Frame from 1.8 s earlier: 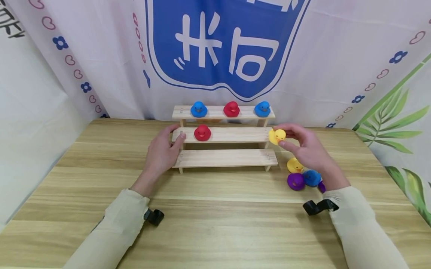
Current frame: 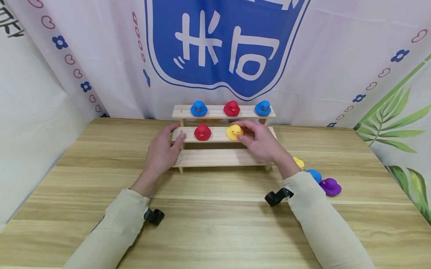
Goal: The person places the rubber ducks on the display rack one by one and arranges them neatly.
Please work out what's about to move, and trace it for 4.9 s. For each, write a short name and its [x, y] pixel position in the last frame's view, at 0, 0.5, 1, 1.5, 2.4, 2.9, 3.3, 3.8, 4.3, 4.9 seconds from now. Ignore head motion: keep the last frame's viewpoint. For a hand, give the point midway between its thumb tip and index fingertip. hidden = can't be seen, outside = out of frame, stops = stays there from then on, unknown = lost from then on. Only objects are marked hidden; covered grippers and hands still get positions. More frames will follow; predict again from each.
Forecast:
yellow rubber duck: [299, 163] [299, 163] [299, 163] [299, 163] [299, 163] [295, 161] [293, 161] [292, 159] [290, 151] [287, 141]
right hand: [229, 131] [233, 132] [251, 134] [268, 134] [290, 156] [289, 158] [286, 161] [285, 158] [283, 149] [280, 139]

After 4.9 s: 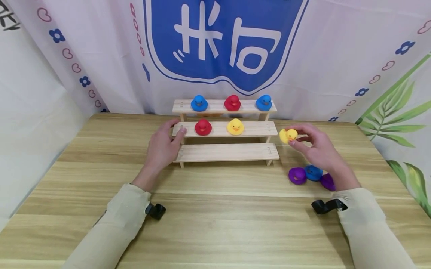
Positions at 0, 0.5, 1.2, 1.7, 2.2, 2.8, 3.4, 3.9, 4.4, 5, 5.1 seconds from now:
yellow rubber duck: [288, 136] [281, 131] [269, 127] [266, 126] stops
blue rubber duck: [314, 173] [314, 173] [314, 173] [314, 173] [314, 173] [314, 173] [314, 173] [314, 173] [314, 172] [309, 162] [307, 159]
right hand: [281, 134] [274, 129] [264, 126] [262, 124] [262, 124] [276, 124] [295, 142] [299, 163] [299, 170] [297, 160] [295, 158]

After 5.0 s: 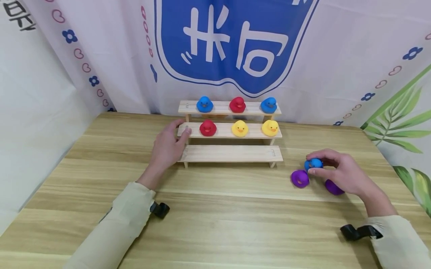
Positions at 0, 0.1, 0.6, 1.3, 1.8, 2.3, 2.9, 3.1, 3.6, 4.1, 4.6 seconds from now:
blue rubber duck: [314, 165] [311, 162] [287, 155] [249, 154] [229, 154] [215, 153] [211, 153] stops
right hand: [301, 163] [299, 160] [277, 155] [240, 156] [222, 155] [209, 152] [205, 151] [207, 151] [225, 154] [248, 158] [271, 163]

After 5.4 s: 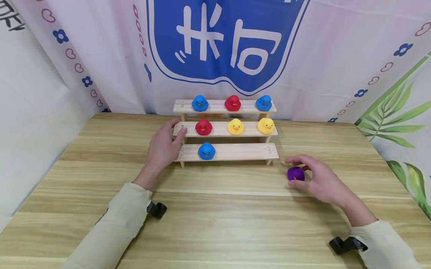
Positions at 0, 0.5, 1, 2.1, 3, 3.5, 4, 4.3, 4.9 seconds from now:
purple rubber duck: [296, 175] [295, 175] [290, 171] [254, 155] [238, 151] stops
right hand: [281, 172] [284, 175] [279, 172] [247, 157] [232, 152] [235, 152] [250, 155] [267, 155] [294, 159]

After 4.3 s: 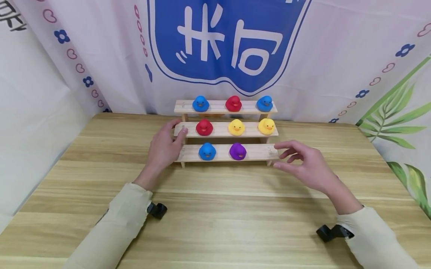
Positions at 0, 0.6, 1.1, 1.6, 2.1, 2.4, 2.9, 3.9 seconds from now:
purple rubber duck: [331, 183] [331, 183] [331, 183] [331, 183] [331, 180] [326, 174] [309, 163] [268, 152]
right hand: [268, 155] [295, 160] [316, 170] [321, 178] [320, 179] [316, 173] [297, 163] [262, 153]

